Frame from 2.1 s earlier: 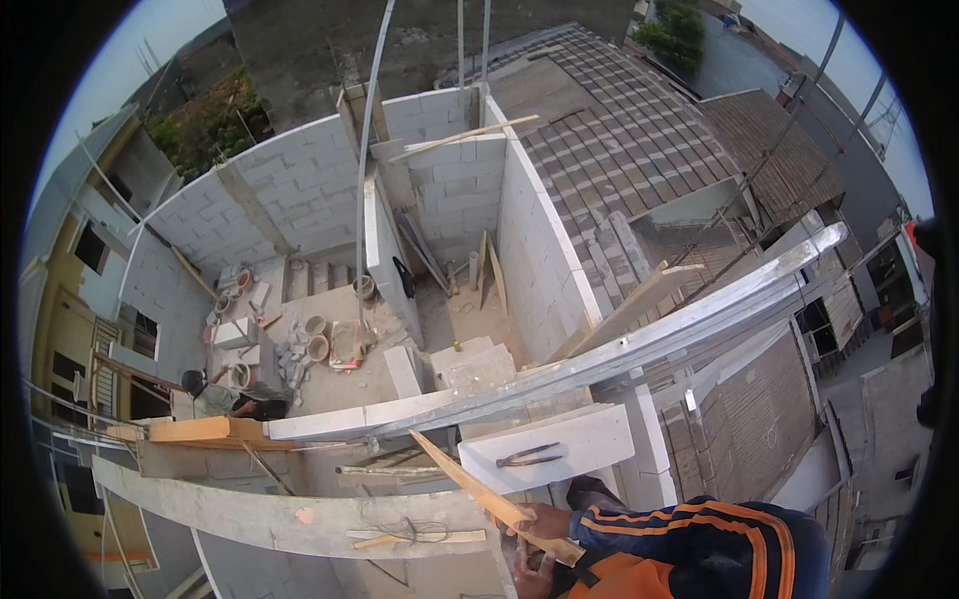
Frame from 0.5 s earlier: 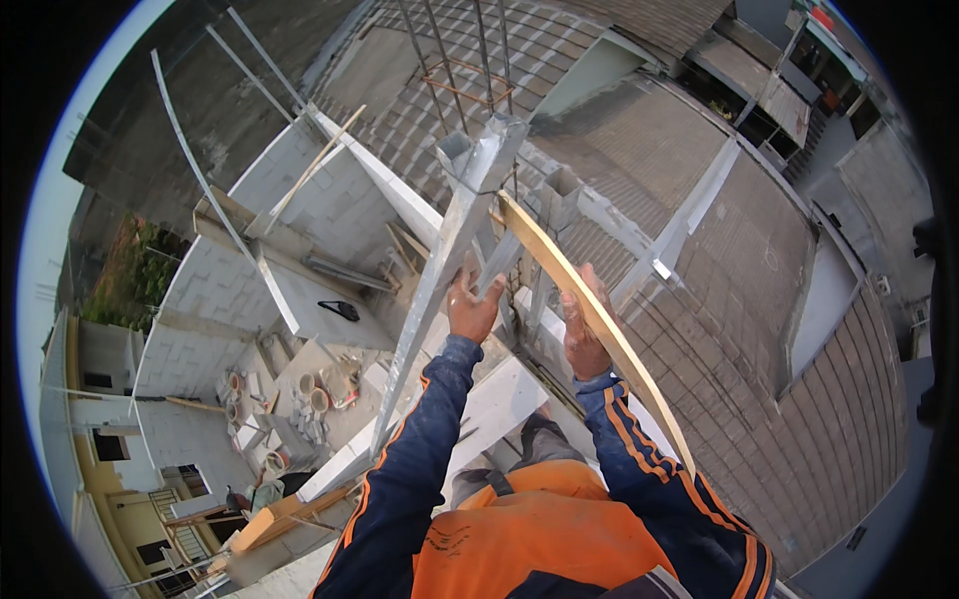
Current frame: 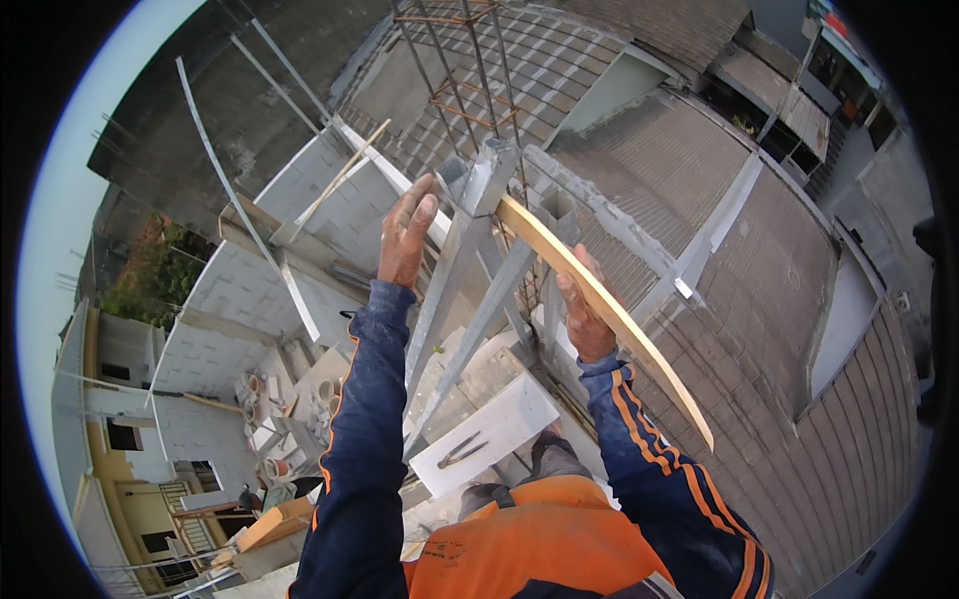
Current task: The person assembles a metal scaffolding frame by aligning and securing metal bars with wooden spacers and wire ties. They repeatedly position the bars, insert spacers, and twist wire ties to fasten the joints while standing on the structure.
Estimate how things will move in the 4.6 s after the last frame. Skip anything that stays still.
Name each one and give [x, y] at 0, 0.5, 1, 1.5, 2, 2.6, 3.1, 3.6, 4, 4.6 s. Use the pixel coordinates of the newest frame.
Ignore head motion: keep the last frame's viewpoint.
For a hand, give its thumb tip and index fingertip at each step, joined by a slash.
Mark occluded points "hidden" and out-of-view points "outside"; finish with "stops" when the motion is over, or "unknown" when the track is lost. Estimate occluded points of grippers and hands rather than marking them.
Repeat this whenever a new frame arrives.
flat wooden slat: [614, 311] [609, 309] [619, 292] [640, 305] [500, 460] [495, 454] [504, 424] [510, 418] [511, 415] [532, 428]
left hand: [427, 202]/[425, 182] [435, 173]/[450, 167] [452, 169]/[464, 159] [509, 257]/[455, 207] [479, 516]/[464, 501] [473, 495]/[491, 510] [507, 473]/[522, 468] [529, 465]/[535, 461] [525, 466]/[532, 472] [526, 461]/[530, 467]
right hand: [561, 278]/[576, 249] [559, 284]/[569, 255] [627, 327]/[625, 292] [708, 330]/[694, 314] [520, 448]/[530, 437] [480, 437]/[493, 431] [478, 404]/[482, 399] [477, 399]/[476, 395] [515, 361]/[514, 351] [488, 407]/[496, 402]

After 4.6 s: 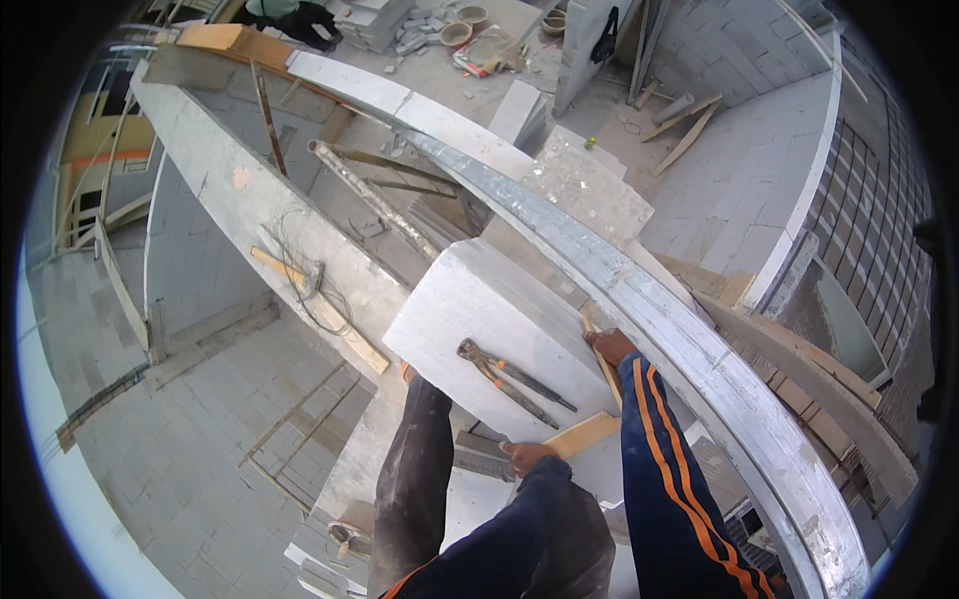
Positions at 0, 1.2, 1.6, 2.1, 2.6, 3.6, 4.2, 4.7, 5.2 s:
flat wooden slat: [577, 439] [419, 386] [411, 398] [391, 429] [406, 418] [238, 305] [480, 497] hidden outside
pointed wooden offcut: [602, 359] [584, 424] [558, 384] [449, 335] stops
metal pincers: [511, 379] [511, 379] [511, 379] [511, 373] [511, 368] [540, 404] outside hidden outside
left hand: [517, 446]/[507, 447] [393, 402]/[404, 416] [405, 419]/[410, 408] [386, 449]/[388, 437] [401, 427]/[404, 412] [238, 340]/[268, 284] [482, 553]/[484, 519] unknown
right hand: [594, 341]/[601, 344] [579, 415]/[602, 394] [554, 395]/[575, 371] [451, 310]/[483, 276] [532, 406]/[545, 362] [551, 427]/[549, 409] outside unknown

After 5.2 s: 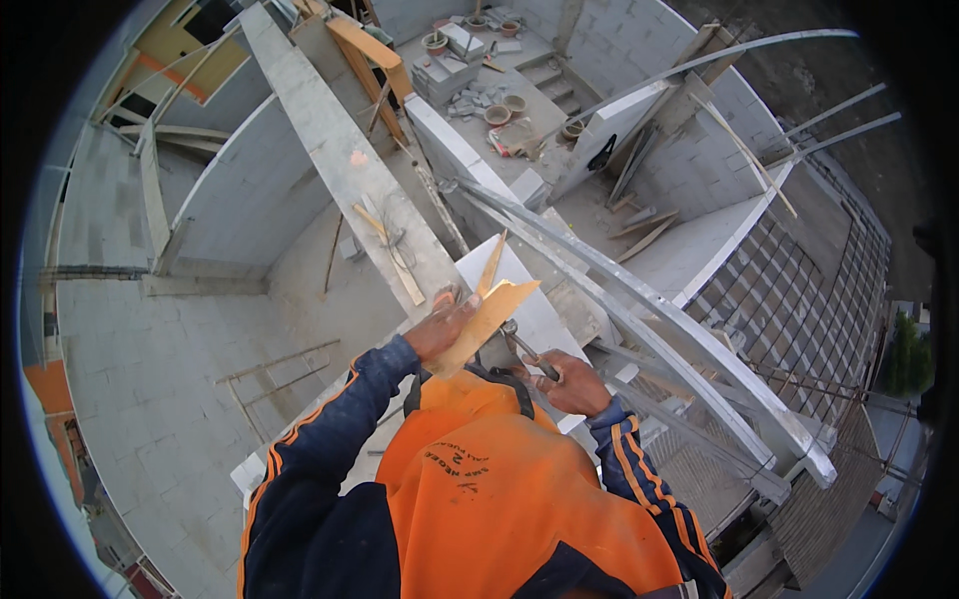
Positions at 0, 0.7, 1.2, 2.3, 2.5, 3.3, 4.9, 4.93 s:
flat wooden slat: [481, 326] [430, 360] [416, 374] [446, 361] [450, 367] [414, 330] [404, 325] [404, 324]
metal pincers: [524, 352] [475, 373] [459, 378] [474, 377] [475, 383] [517, 338] [442, 356] [442, 355]
thin wood splinter: hidden hidden hidden hidden hidden [516, 313] [465, 275] [465, 275]
left hand: [475, 296]/[474, 331] [441, 380]/[435, 375] [427, 388]/[428, 383] [455, 381]/[452, 391] [459, 385]/[457, 395] [425, 318]/[437, 326] [408, 312]/[417, 325] [407, 310]/[415, 322]
right hand: [535, 380]/[529, 361] [500, 398]/[485, 378] [479, 398]/[460, 369] [485, 394]/[483, 379] [488, 398]/[487, 384] [510, 344]/[518, 326] [451, 370]/[450, 364] [449, 369]/[448, 361]

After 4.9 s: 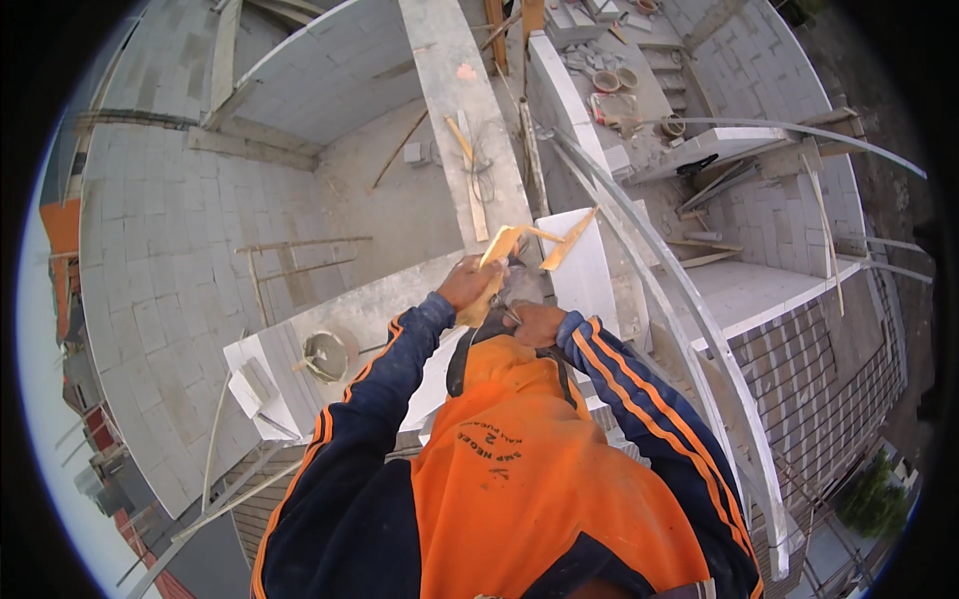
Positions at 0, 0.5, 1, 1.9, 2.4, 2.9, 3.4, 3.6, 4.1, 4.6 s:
flat wooden slat: [490, 276] [484, 276] [488, 287] [478, 269] [515, 245] [484, 291] [483, 286] [491, 280] [497, 272] [491, 278]
metal pincers: [509, 316] [515, 317] [499, 328] [520, 305] [521, 274] [537, 281] [546, 313] [543, 315] [532, 316] [523, 315]
left hand: [501, 263]/[501, 277] [497, 264]/[503, 276] [502, 263]/[522, 261] [470, 221]/[487, 233] [522, 256]/[513, 256] [515, 241]/[518, 254] [487, 247]/[489, 244] [498, 253]/[503, 250] [504, 262]/[505, 250] [494, 266]/[493, 257]
right hand: [516, 335]/[514, 325] [517, 333]/[511, 311] [502, 343]/[502, 330] [528, 334]/[526, 328] [525, 293]/[526, 283] [533, 280]/[529, 288] [536, 328]/[528, 315] [538, 338]/[534, 318] [542, 342]/[531, 315] [527, 344]/[525, 318]

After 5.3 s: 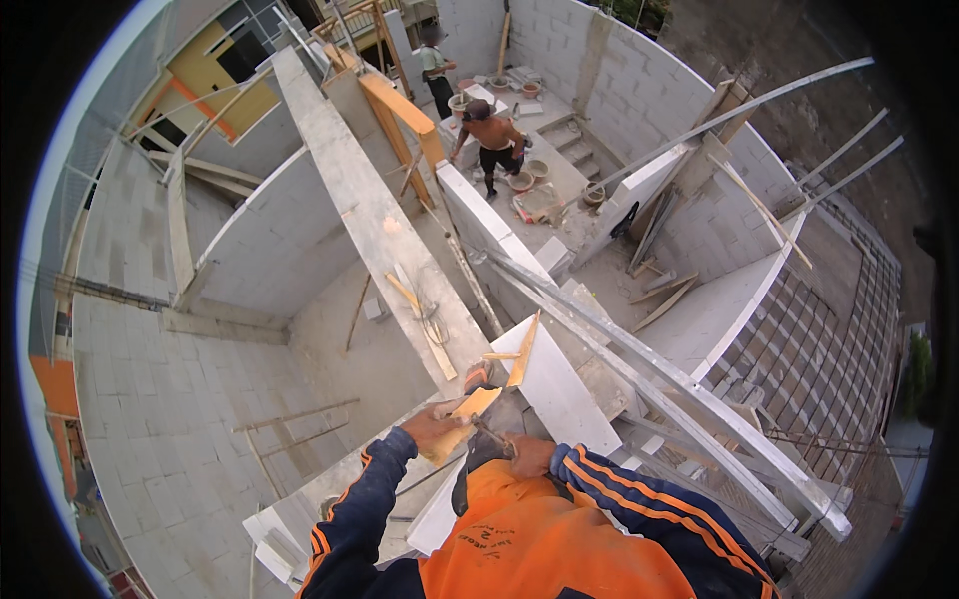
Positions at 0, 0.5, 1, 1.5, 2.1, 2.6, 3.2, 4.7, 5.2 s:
flat wooden slat: [462, 419] [468, 423] [476, 420] [480, 417] [460, 373] [482, 340] [499, 347] [441, 404] [428, 374]
metal pincers: [496, 439] [502, 435] [505, 439] [508, 434] [551, 373] [555, 359] [528, 381] [519, 434] [505, 382]
short wood splinter: hidden hidden hidden hidden [554, 318] [540, 313] hidden [459, 324] [459, 324]
thin wood splinter: hidden hidden hidden hidden hidden hidden hidden [492, 402] [429, 294]
left hand: [465, 422]/[470, 411] [483, 438]/[486, 449] [490, 442]/[482, 445] [497, 441]/[489, 434] [447, 354]/[469, 362] [478, 316]/[495, 321] [506, 327]/[507, 332] [420, 346]/[434, 361] [422, 318]/[423, 323]
right hand: [516, 463]/[501, 436] [523, 456]/[509, 435] [520, 458]/[516, 435] [519, 455]/[517, 427] [546, 386]/[540, 374] [557, 382]/[543, 365] [550, 408]/[533, 389] [510, 441]/[511, 432] [501, 392]/[505, 363]

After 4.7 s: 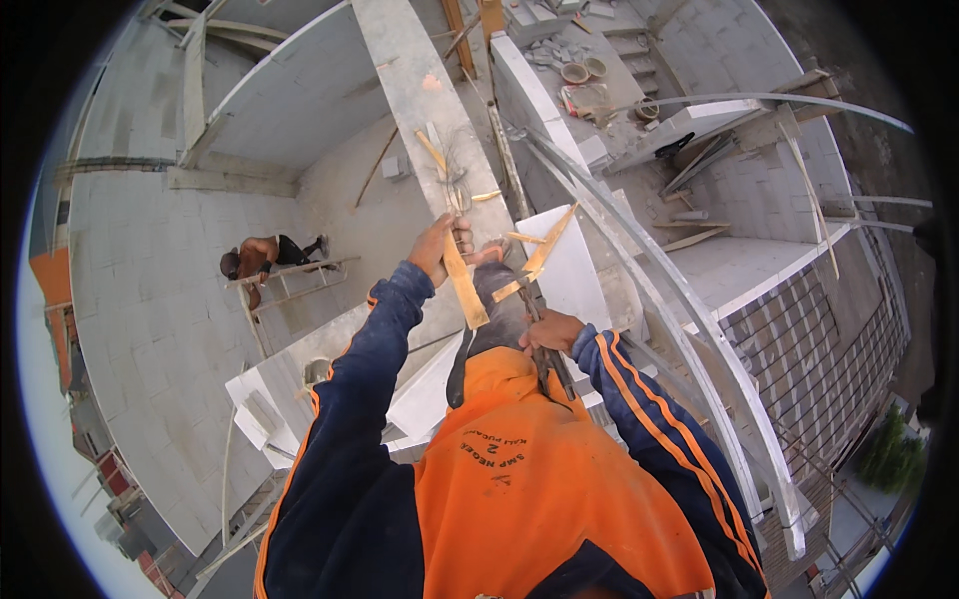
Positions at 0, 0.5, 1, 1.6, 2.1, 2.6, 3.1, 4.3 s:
flat wooden slat: [462, 277] [453, 240] [454, 322] [437, 257] [453, 230] [462, 223] [466, 220] [458, 235]
metal pincers: [538, 328] [534, 269] [570, 336] [568, 299] [569, 298] [570, 287] stops
thin wood splinter: [526, 237] [526, 237] [526, 237] [526, 237] [526, 237] [519, 225] [531, 218] [531, 218]
thin wood splinter: [514, 286] [472, 153] hidden hidden hidden hidden hidden hidden
bundle of tie wire: [453, 180] [453, 180] [453, 180] [453, 180] [451, 175] [457, 175] [457, 172] [461, 200]
left hand: [452, 207]/[464, 228] [461, 177]/[458, 183] [479, 276]/[481, 277] [444, 226]/[441, 228] [450, 200]/[448, 205] [449, 192]/[452, 192] [454, 189]/[457, 189] [448, 199]/[453, 207]
right hand: [524, 333]/[525, 322] [530, 277]/[538, 247] [556, 328]/[575, 306] [558, 301]/[586, 293] [557, 306]/[587, 292] [519, 225]/[522, 217] [477, 207]/[478, 204] [552, 368]/[550, 364]

